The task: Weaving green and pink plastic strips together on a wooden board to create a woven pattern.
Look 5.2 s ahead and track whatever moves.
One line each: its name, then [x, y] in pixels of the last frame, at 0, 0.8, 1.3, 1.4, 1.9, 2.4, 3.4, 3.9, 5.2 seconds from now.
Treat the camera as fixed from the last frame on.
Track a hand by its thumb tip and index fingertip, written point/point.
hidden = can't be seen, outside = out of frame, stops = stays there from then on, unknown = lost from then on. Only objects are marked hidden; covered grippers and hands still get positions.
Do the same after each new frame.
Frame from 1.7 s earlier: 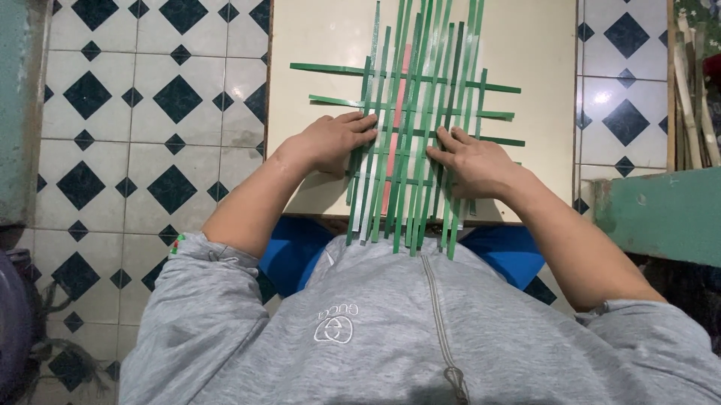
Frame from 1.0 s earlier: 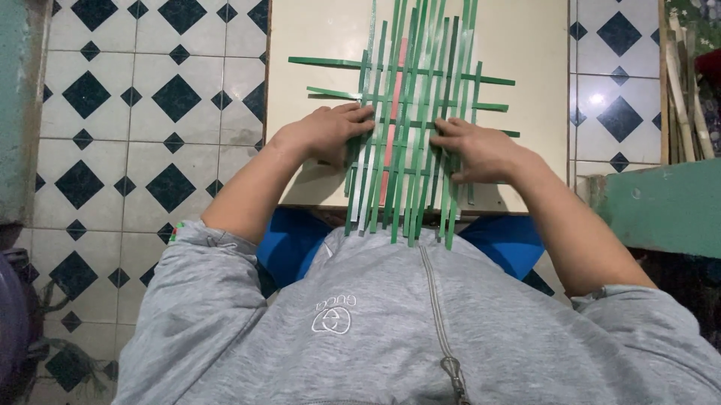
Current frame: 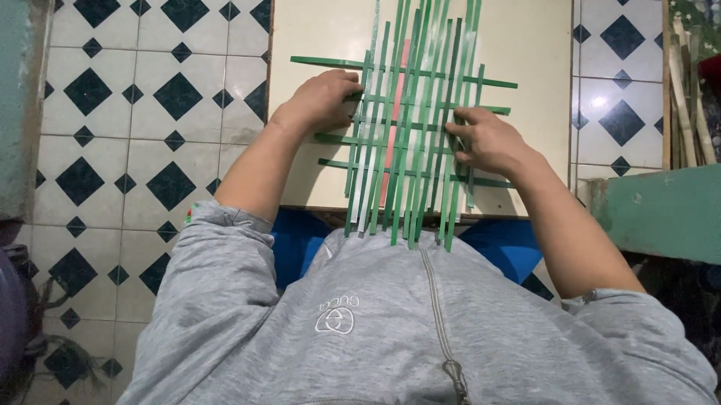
left hand: [343, 115]/[362, 92] [338, 94]/[340, 94] [343, 106]/[353, 83] [351, 121]/[367, 62] [333, 96]/[349, 96] [343, 104]/[344, 94] [376, 176]/[374, 148] [376, 181]/[375, 150] [364, 113]/[353, 101]
right hand: [459, 157]/[448, 127] [462, 158]/[447, 126] [485, 124]/[481, 97] [495, 125]/[487, 87] [489, 109]/[487, 113] [493, 125]/[491, 117] [482, 174]/[487, 144] [471, 151]/[475, 133] [506, 130]/[508, 125]

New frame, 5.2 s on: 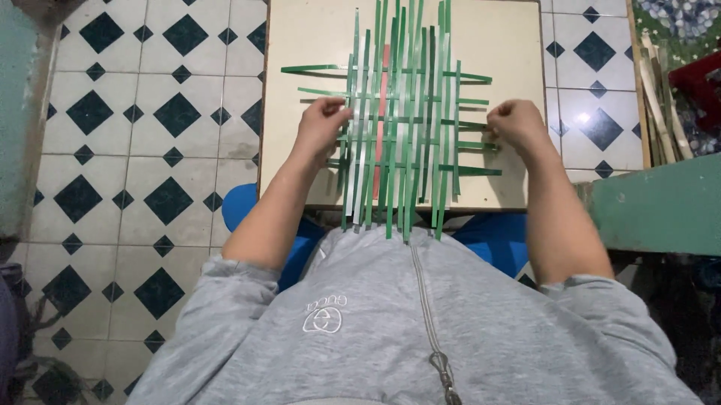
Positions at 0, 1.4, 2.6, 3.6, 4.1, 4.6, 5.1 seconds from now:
woven mat of green and pink strips: [399, 120] [417, 25] [410, 86] [416, 58] [422, 58] [405, 69] [388, 96]
long green plastic strip: [388, 71] hidden [385, 130] [457, 102] [476, 97] [470, 93] [452, 94]
left hand: [352, 110]/[342, 101] [246, 33]/outside [305, 92]/[303, 78] [423, 202]/[422, 175] [352, 87]/[342, 67] [341, 127]/[343, 115] [372, 163]/[356, 147]
right hand: [484, 124]/[486, 121] [564, 35]/[516, 25] [455, 167]/[451, 167] [484, 99]/[486, 84] [455, 162]/[468, 143] [470, 165]/[472, 142] [483, 174]/[484, 158]

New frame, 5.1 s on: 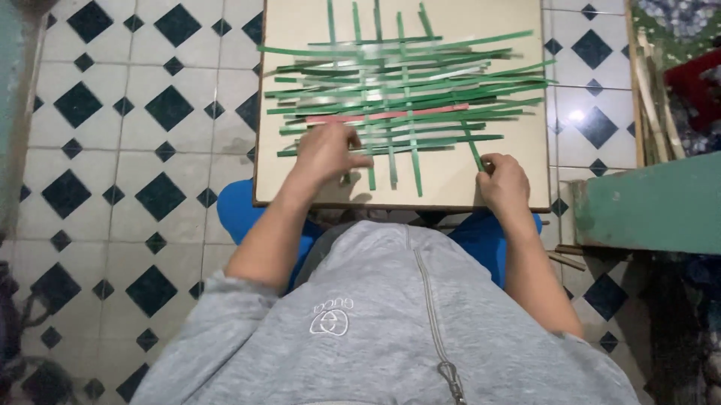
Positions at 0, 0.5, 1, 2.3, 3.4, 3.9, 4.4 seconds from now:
woven mat of green and pink strips: [389, 97] [388, 98] [396, 118] [402, 119] [395, 109] stops
long green plastic strip: [453, 96] [441, 97] [453, 115] [443, 146] [443, 131] stops
left hand: [373, 164]/[356, 149] [400, 144]/[394, 97] [412, 165]/[407, 117] [414, 169]/[410, 120] [327, 56]/[333, 26] [393, 80]/[401, 54] [403, 142]/[410, 116]
right hand: [483, 176]/[484, 160] [457, 183]/[455, 164] [466, 198]/[469, 179] [457, 226]/[458, 209] [474, 184]/[473, 173] [449, 177]/[445, 164] [462, 153]/[462, 146]

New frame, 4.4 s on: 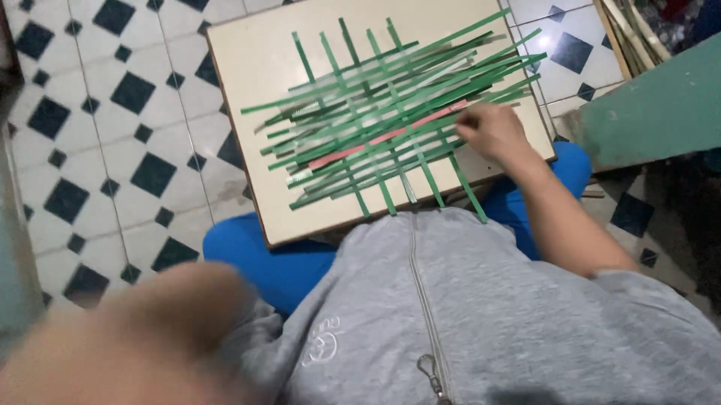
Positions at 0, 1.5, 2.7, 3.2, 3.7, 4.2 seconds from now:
woven mat of green and pink strips: [381, 119] [382, 126] [385, 126] [386, 125] [387, 133] [384, 134]
bunch of green plastic strips: hidden [408, 62] [378, 68] [380, 67] [370, 55] [353, 10]
left hand: [402, 146]/[401, 118] [399, 106]/[364, 73] [392, 110]/[382, 100] [390, 106]/[382, 109] [387, 112]/[382, 109] [389, 114]/[384, 105]
right hand: [458, 130]/[455, 124] [433, 47]/[427, 42] [373, 78]/[368, 67] [379, 86]/[369, 64] [371, 72]/[360, 47] [353, 27]/[342, 11]

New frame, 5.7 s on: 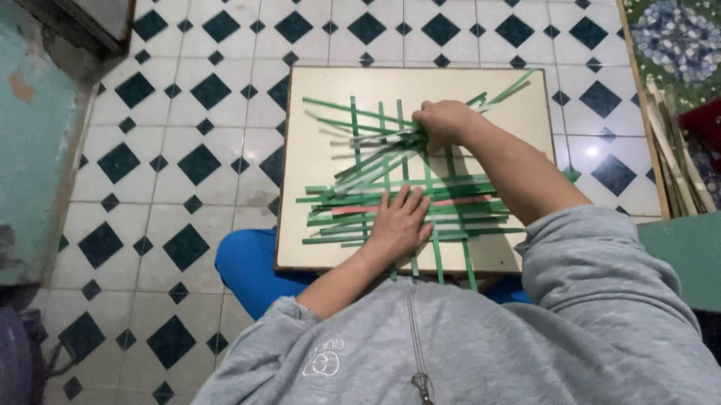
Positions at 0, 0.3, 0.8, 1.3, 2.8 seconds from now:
woven mat of green and pink strips: [408, 208] [407, 206] [410, 209] [408, 207] [416, 195]
bunch of green plastic strips: [422, 133] [415, 142] [417, 126] [419, 83] [561, 138]
long green plastic strip: [456, 200] [456, 200] [456, 200] [456, 200] [484, 176]
right hand: [435, 149]/[419, 125] [423, 164]/[412, 138] [413, 141]/[413, 118] [417, 93]/[410, 77] [555, 83]/[533, 92]

